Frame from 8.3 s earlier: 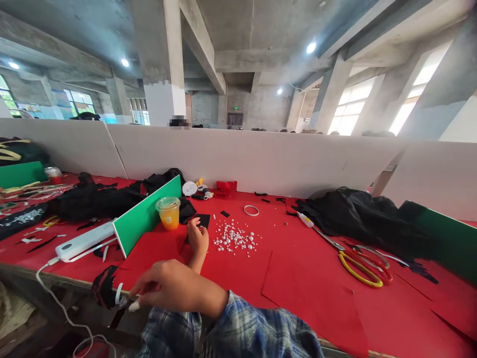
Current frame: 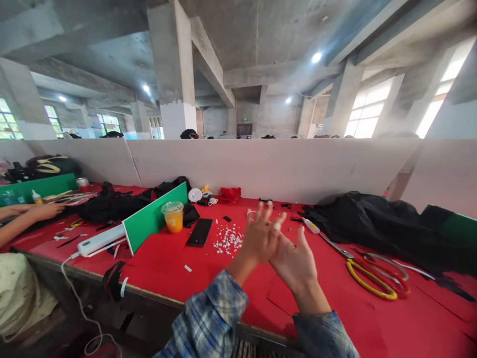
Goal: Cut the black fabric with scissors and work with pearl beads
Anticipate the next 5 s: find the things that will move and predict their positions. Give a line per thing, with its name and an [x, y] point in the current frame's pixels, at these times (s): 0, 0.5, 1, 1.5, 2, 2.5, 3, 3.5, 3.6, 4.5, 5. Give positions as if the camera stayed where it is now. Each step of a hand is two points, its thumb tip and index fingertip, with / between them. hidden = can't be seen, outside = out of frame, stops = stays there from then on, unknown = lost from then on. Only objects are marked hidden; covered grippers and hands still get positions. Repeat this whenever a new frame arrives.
right hand: [303, 224]/[263, 213] [300, 305]/[295, 281] [343, 276]/[337, 270] [292, 244]/[288, 247] [244, 223]/[242, 224] [256, 213]/[253, 214] [243, 217]/[241, 219] [238, 229]/[243, 232] [239, 230]/[241, 232] [241, 226]/[236, 218] [237, 252]/[233, 255]

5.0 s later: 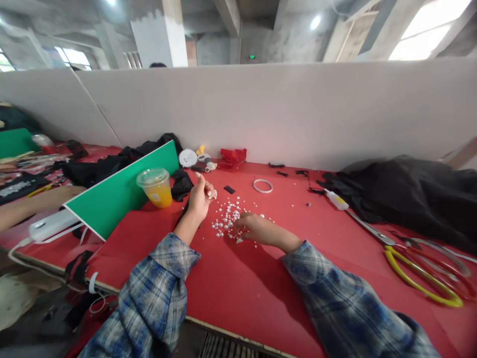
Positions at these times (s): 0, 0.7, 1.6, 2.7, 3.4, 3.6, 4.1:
left hand: [200, 170]/[204, 191] [213, 182]/[219, 192] [248, 216]/[247, 213] [249, 214]/[254, 222] [215, 204]/[221, 215] [207, 207]/[214, 214] [204, 210]/[219, 214]
right hand: [239, 235]/[235, 239] [247, 228]/[248, 217] [247, 222]/[261, 222] [255, 218]/[256, 214] [275, 208]/[271, 212] [263, 211]/[263, 203] [206, 234]/[207, 231]

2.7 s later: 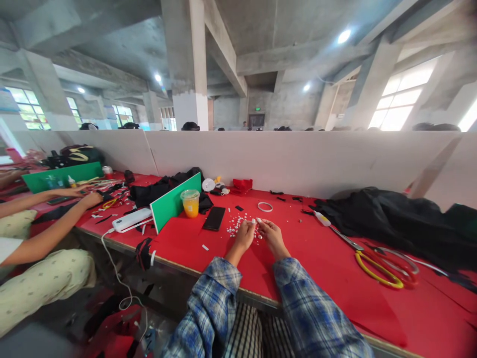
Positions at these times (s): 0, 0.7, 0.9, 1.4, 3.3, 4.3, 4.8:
left hand: [255, 219]/[258, 227] [232, 213]/[236, 220] [227, 215]/[232, 218] [225, 217]/[235, 219] unknown
right hand: [258, 220]/[260, 221] [270, 213]/[269, 219] [263, 215]/[264, 212] [230, 220]/[230, 221] [242, 228]/[238, 222] [266, 217]/[262, 212] [255, 225]/[250, 225]

